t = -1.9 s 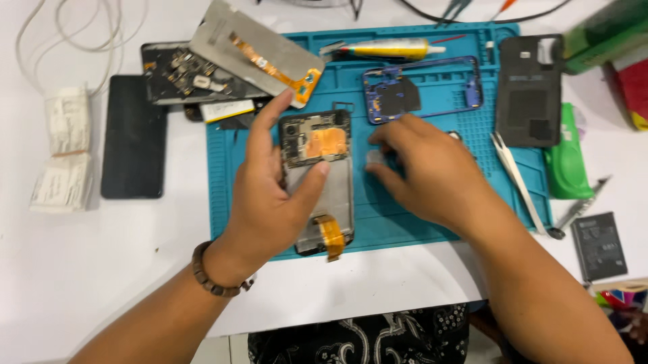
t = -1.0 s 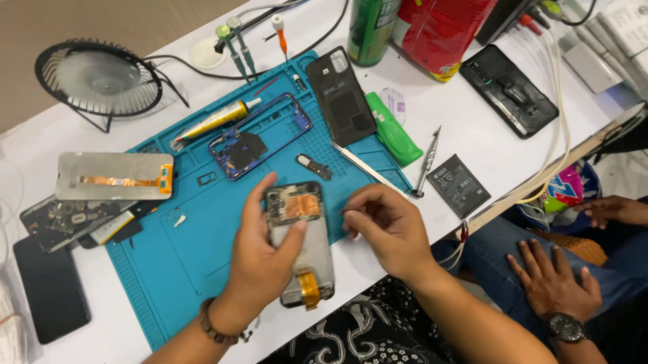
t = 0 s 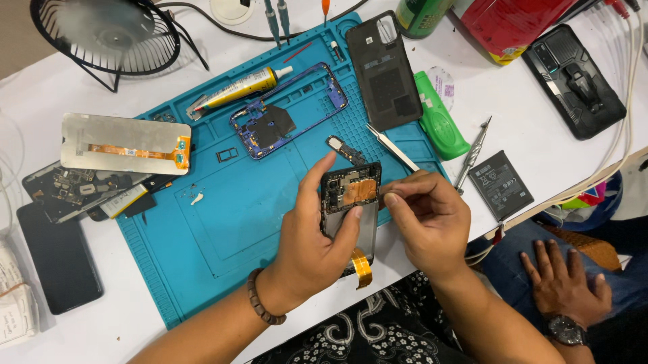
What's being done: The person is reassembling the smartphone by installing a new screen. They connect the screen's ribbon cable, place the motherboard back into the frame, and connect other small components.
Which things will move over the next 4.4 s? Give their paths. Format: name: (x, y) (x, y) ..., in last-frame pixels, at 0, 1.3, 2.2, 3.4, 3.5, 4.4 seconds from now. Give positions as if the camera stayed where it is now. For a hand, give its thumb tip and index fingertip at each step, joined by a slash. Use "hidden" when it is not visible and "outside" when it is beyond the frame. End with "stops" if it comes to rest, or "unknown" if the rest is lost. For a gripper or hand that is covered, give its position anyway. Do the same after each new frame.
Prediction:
opened smartphone with motherboard and orange ribbon cable: (350, 217) (350, 221) (344, 222) (266, 239) stops
thin metal opening pick: (385, 191) (385, 192) (383, 187) (318, 203) (318, 203) hidden
left hand: (358, 216)/(334, 163) (357, 220)/(331, 166) (353, 218)/(334, 163) (270, 246)/(248, 195) stops
right hand: (391, 201)/(399, 199) (389, 201)/(398, 200) (389, 197)/(396, 194) (292, 223)/(290, 199) (293, 219)/(293, 197) (309, 202)/(305, 187)

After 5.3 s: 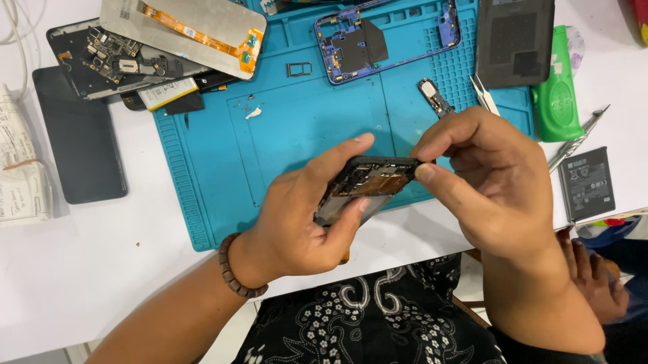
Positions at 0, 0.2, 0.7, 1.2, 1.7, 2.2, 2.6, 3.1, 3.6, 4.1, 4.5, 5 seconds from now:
opened smartphone with motherboard and orange ribbon cable: (362, 194) (354, 185) (351, 189) (354, 189) (352, 185) (356, 196) (378, 183) (296, 105) (294, 123) (286, 126) (286, 134) (288, 138)
thin metal opening pick: hidden hidden hidden hidden (435, 155) (398, 161) (454, 139) (429, 159) (403, 179) (387, 177) (385, 172) (383, 170)
left hand: (363, 207)/(364, 149) (359, 193)/(347, 125) (358, 186)/(339, 114) (357, 189)/(339, 117) (353, 189)/(340, 118) (364, 200)/(361, 127) (317, 179)/(373, 144) (289, 170)/(313, 110) (286, 175)/(306, 113) (266, 185)/(300, 115) (267, 195)/(296, 119) (282, 206)/(295, 119)
right hand: (419, 168)/(428, 166) (438, 147)/(442, 129) (424, 163)/(436, 149) (428, 169)/(442, 154) (437, 159)/(452, 142) (405, 169)/(414, 165) (461, 144)/(474, 137) (375, 211)/(377, 209) (417, 189)/(409, 177) (393, 181)/(402, 165) (385, 178)/(402, 169) (380, 175)/(400, 172)

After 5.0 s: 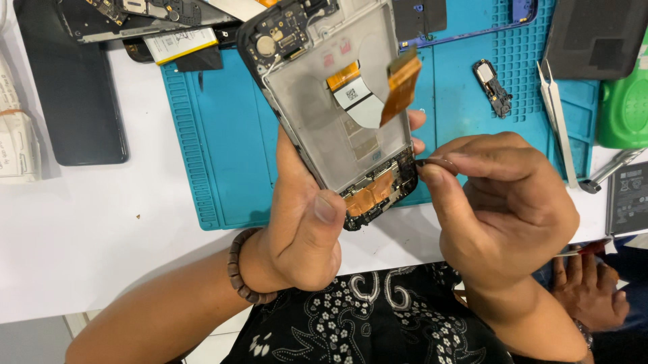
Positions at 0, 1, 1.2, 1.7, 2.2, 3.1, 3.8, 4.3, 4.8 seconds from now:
opened smartphone with motherboard and orange ribbon cable: (342, 116) (349, 113) (341, 115) (330, 113) (326, 109) (321, 104) (316, 106) (335, 111) (333, 112)
thin metal opening pick: (433, 163) (423, 157) (429, 159) (431, 182) (431, 192) (384, 219) (354, 235) (376, 228) (373, 219)
left hand: (337, 207)/(343, 91) (347, 199)/(348, 101) (338, 194)/(340, 94) (293, 174)/(329, 88) (287, 162)/(323, 79) (261, 119)/(369, 91) (262, 137)/(348, 73) (258, 137)/(356, 80) (255, 143)/(352, 75)
right hand: (428, 168)/(457, 168) (419, 169)/(442, 170) (429, 166)/(448, 166) (435, 189)/(449, 187) (433, 203)/(451, 194) (391, 224)/(400, 233) (361, 233)/(369, 244) (373, 224)/(391, 236) (371, 223)/(393, 222)

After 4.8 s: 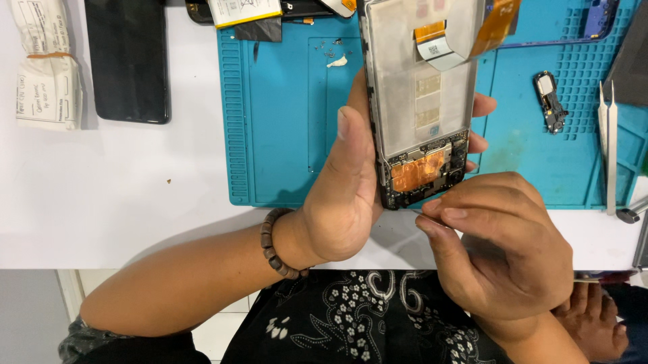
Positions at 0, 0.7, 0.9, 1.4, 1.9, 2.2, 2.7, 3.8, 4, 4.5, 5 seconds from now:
opened smartphone with motherboard and orange ribbon cable: (421, 99) (501, 168) (497, 184) (424, 118) (447, 178) (445, 179) (461, 185) (477, 188) (481, 189) (480, 188) (486, 185)
thin metal opening pick: (428, 216) outside (630, 138) (524, 187) (524, 160) (522, 162) (528, 167) (541, 171) (542, 171) (538, 162) (546, 167)
left hand: (345, 119)/(438, 65) (472, 190)/(485, 177) (470, 212)/(499, 151) (427, 130)/(462, 84) (413, 180)/(478, 154) (407, 180)/(467, 176) (420, 197)/(488, 151) (446, 235)/(501, 142) (450, 241)/(504, 144) (452, 259)/(503, 154) (449, 239)/(503, 147)
right hand: (423, 220)/(452, 221) outside (630, 149)/(642, 144) (530, 196)/(535, 190) (522, 163)/(546, 164) (518, 165)/(542, 168) (526, 172)/(548, 177) (533, 169)/(560, 179) (534, 168)/(560, 179) (529, 160)/(551, 181) (537, 169)/(547, 166)

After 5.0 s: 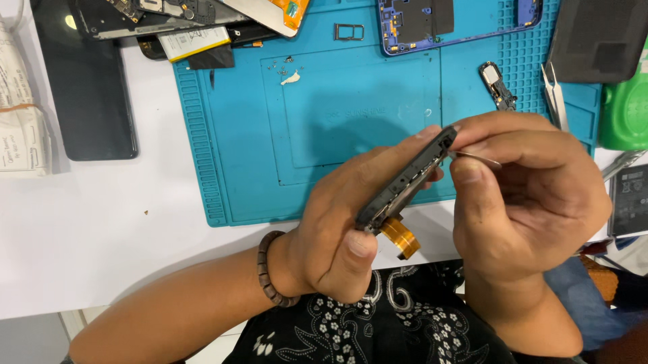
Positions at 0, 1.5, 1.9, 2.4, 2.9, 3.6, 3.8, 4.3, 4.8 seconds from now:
opened smartphone with motherboard and orange ribbon cable: (407, 184) (366, 167) (383, 212) (333, 171) (294, 158) (295, 156) (287, 152) (287, 142) (300, 149)
thin metal opening pick: (476, 158) (433, 131) (439, 117) (449, 95) (374, 104) (377, 112) (374, 116) (375, 119) (371, 121)
left hand: (368, 240)/(427, 145) (336, 236)/(384, 121) (337, 270)/(402, 159) (250, 185)/(382, 143) (225, 156)/(345, 134) (236, 159)/(329, 137) (223, 165)/(330, 113) (232, 190)/(321, 109) (263, 215)/(320, 118)
right hand: (466, 161)/(478, 157) (422, 126)/(435, 146) (460, 78)/(456, 104) (440, 102)/(428, 106) (374, 104)/(361, 103) (377, 117)/(381, 109) (374, 123)/(382, 118) (369, 125)/(383, 121) (360, 121)/(379, 129)

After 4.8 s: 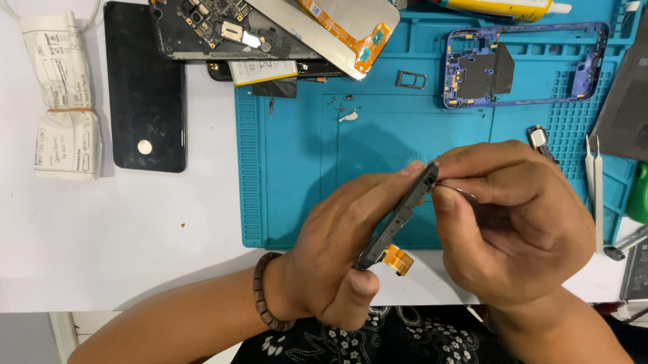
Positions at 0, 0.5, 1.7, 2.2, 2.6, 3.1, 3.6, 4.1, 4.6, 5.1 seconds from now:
opened smartphone with motherboard and orange ribbon cable: (397, 217) (413, 324) (380, 215) (370, 205) (379, 201) (374, 201) (372, 201) (368, 200) (378, 179) (400, 188)
thin metal opening pick: (456, 189) hidden (452, 169) (447, 181) (401, 197) (391, 199) (388, 199) (383, 197) (416, 244) (406, 250)
left hand: (366, 285)/(409, 182) (419, 316)/(442, 263) (328, 205)/(419, 195) (315, 177)/(413, 177) (325, 188)/(345, 162) (326, 190)/(354, 199) (327, 175)/(399, 179) (323, 173)/(405, 170) (350, 245)/(353, 100) (377, 261)/(356, 107)
right hand: (443, 187)/(463, 199) (495, 113)/(495, 138) (456, 174)/(456, 171) (454, 184)/(456, 182) (420, 187)/(420, 203) (409, 198)/(406, 206) (410, 199)/(401, 204) (413, 192)/(399, 204) (415, 242)/(421, 234) (416, 257)/(416, 244)

